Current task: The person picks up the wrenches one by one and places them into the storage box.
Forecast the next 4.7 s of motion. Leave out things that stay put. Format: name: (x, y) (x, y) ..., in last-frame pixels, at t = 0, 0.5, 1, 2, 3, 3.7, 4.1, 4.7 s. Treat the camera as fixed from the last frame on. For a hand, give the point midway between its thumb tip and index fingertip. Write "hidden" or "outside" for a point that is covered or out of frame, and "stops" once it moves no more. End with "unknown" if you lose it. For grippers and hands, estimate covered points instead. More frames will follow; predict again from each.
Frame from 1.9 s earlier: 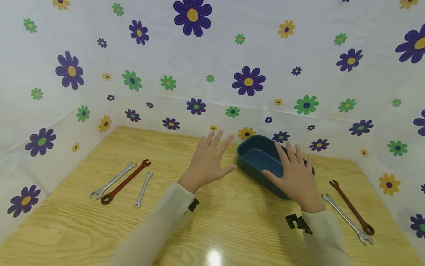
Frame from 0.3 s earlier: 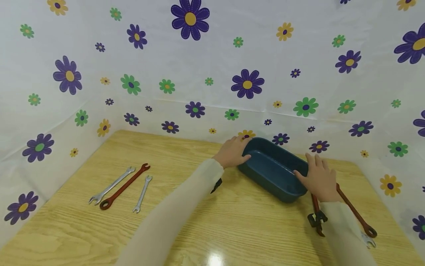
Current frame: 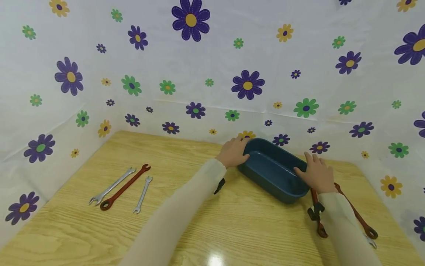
dark blue storage box: (274, 171) (274, 171) (274, 171) (275, 171) (276, 170) (267, 170) (255, 174) (240, 185)
left hand: (240, 146) (238, 146) (235, 148) (230, 153) (230, 154) (216, 157) (204, 168) (187, 183)
right hand: (288, 160) (285, 158) (287, 163) (289, 163) (291, 160) (280, 154) (267, 156) (252, 162)

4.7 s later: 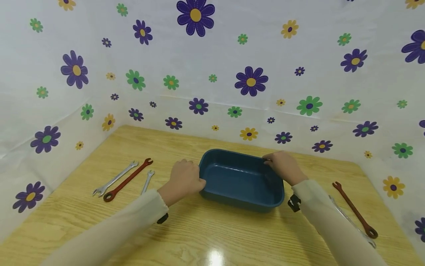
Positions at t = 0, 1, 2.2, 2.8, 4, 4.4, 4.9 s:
left hand: (189, 178) (184, 182) (209, 151) (205, 149) (201, 151) stops
right hand: (254, 159) (247, 161) (282, 167) (316, 173) (327, 206) (326, 210) (326, 210)

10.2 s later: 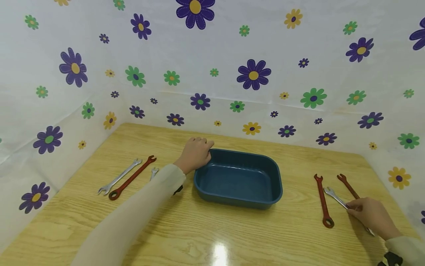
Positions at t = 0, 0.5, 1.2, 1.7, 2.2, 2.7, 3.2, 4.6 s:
silver open-ended wrench: (351, 211) (351, 210) (351, 210) (349, 209) (351, 205) (353, 194) (343, 181) (270, 151)
right hand: (331, 204) (330, 205) (330, 205) (330, 203) (331, 201) (331, 192) (323, 178) (259, 153)

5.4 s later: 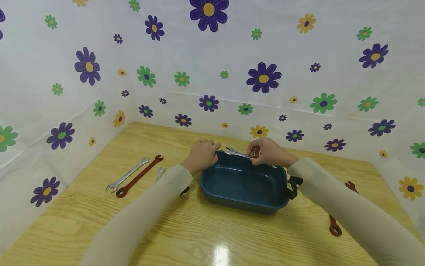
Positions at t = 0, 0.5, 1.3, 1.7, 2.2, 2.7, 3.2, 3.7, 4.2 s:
silver open-ended wrench: (252, 157) (248, 161) (244, 168) (240, 172) (240, 174) stops
right hand: (241, 158) (239, 161) (234, 167) (230, 170) (231, 173) (231, 175) (229, 176) (229, 175) (229, 166)

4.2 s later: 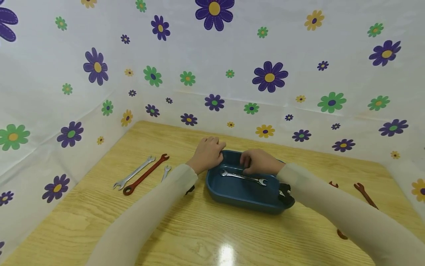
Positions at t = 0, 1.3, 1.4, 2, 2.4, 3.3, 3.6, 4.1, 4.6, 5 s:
right hand: (234, 166) (304, 155) (310, 156) (330, 168) (345, 176) (359, 193) (362, 198) (361, 203) (358, 204) (357, 203)

